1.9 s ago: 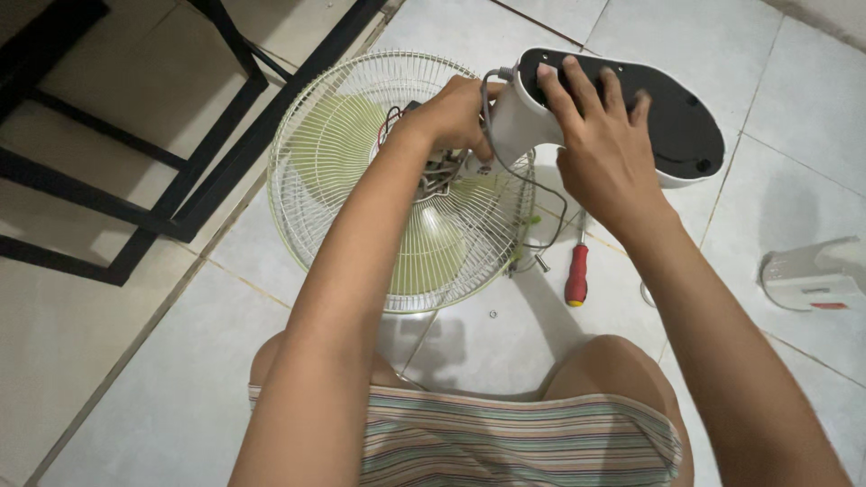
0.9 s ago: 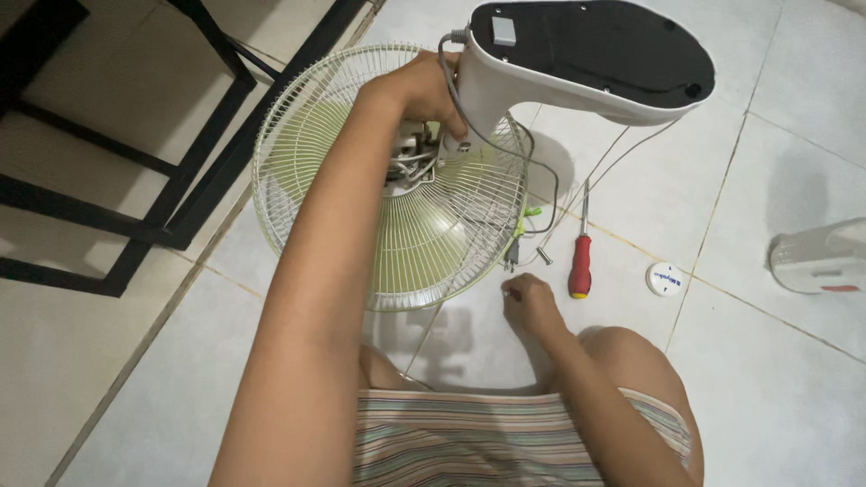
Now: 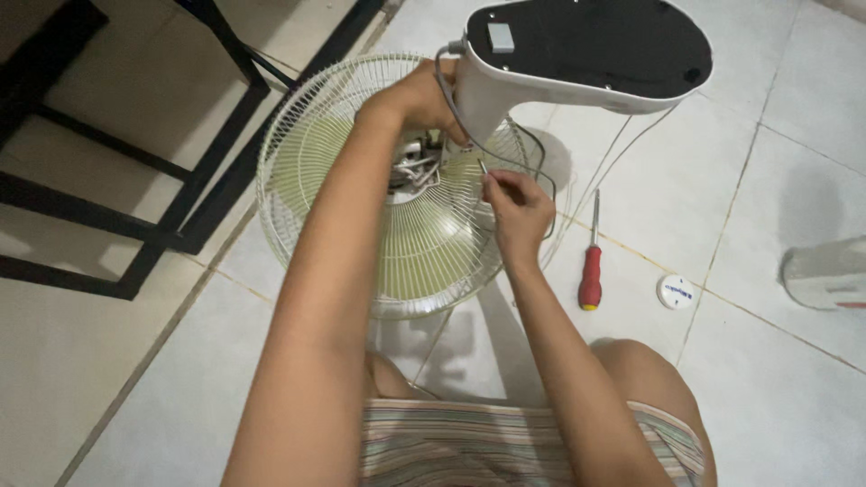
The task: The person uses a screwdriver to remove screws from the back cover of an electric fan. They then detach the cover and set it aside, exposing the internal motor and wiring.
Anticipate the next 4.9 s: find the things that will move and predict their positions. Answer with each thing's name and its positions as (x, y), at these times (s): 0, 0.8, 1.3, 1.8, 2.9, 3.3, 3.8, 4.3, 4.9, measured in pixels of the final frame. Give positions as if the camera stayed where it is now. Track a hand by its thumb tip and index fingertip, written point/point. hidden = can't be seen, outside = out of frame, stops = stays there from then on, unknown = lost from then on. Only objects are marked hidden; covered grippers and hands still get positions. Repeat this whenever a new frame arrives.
electric fan with white base and green blades: (460, 142) (450, 139) (448, 137) (451, 137) (448, 140) (446, 138) (444, 139) (444, 143) (437, 149)
silver bolt: (483, 168) (462, 152) (461, 147) hidden hidden hidden hidden hidden hidden
small metal nut: (501, 314) (501, 314) (501, 314) (501, 314) (501, 314) (522, 294) hidden hidden hidden
left hand: (464, 148)/(478, 98) (455, 143)/(464, 93) (461, 144)/(468, 89) (465, 150)/(469, 95) (447, 156)/(451, 98) (441, 155)/(440, 100) (443, 159)/(445, 113) (437, 163)/(446, 122) (427, 174)/(427, 114)
right hand: (488, 180)/(492, 177) (461, 158)/(466, 154) (468, 155)/(465, 149) (474, 150)/(485, 143) (464, 157)/(473, 140) (523, 291)/(525, 283) (539, 194)/(533, 191) (476, 112)/(468, 105) (663, 91)/(654, 92)

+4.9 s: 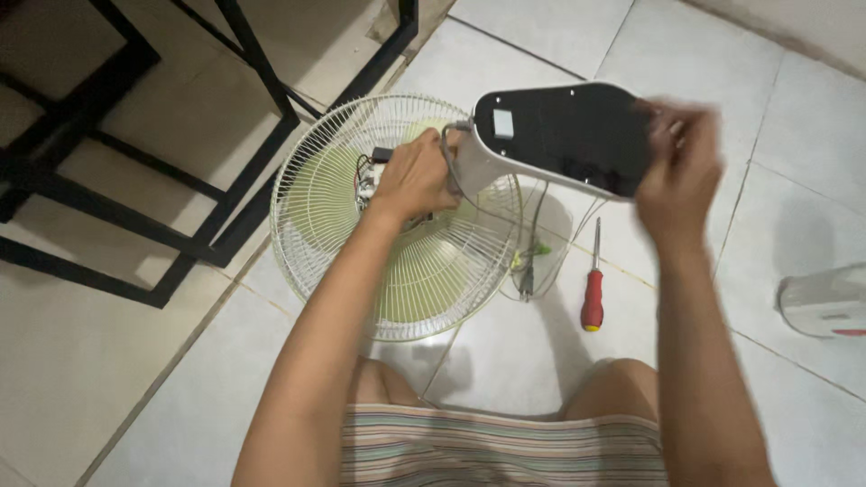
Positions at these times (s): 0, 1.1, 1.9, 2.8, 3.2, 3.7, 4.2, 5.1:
electric fan with white base and green blades: (467, 176) (459, 225) (397, 218) (407, 164) (415, 161) (412, 148) stops
small metal nut: hidden hidden hidden (428, 172) (432, 172) (427, 162) (421, 151) (424, 153)
left hand: (454, 198)/(458, 146) (437, 230)/(407, 201) (410, 224)/(382, 219) (409, 153)/(383, 134) (416, 155)/(396, 144) (411, 145)/(394, 135) (404, 134)/(395, 133) (408, 136)/(393, 128)
right hand: (666, 134)/(659, 135) (583, 301)/(578, 296) (493, 266)/(488, 260) (422, 182)/(427, 176) (426, 186)/(432, 176) (425, 164)/(431, 153) stops

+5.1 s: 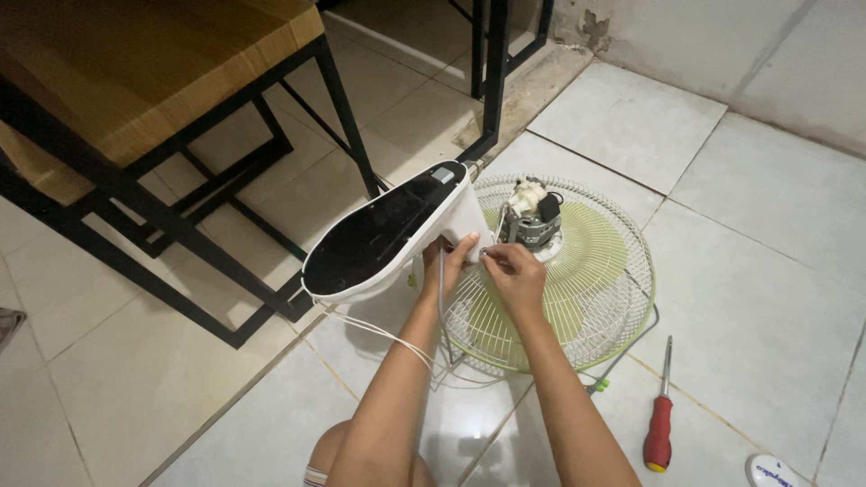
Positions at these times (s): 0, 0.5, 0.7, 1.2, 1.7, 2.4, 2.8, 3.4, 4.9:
small metal nut: (483, 252) (484, 254) (485, 255) (491, 257) (495, 259) (499, 261) stops
left hand: (475, 236)/(464, 228) (481, 241)/(467, 232) (480, 241)/(466, 234) (488, 247)/(472, 235) (495, 251)/(479, 243) (496, 251)/(478, 245) (496, 255)/(484, 257) (496, 254)/(486, 256) (497, 254)/(483, 269)
right hand: (484, 257)/(490, 249) (490, 259)/(493, 253) (491, 261)/(492, 257) (494, 261)/(496, 254) (503, 259)/(503, 263) stops

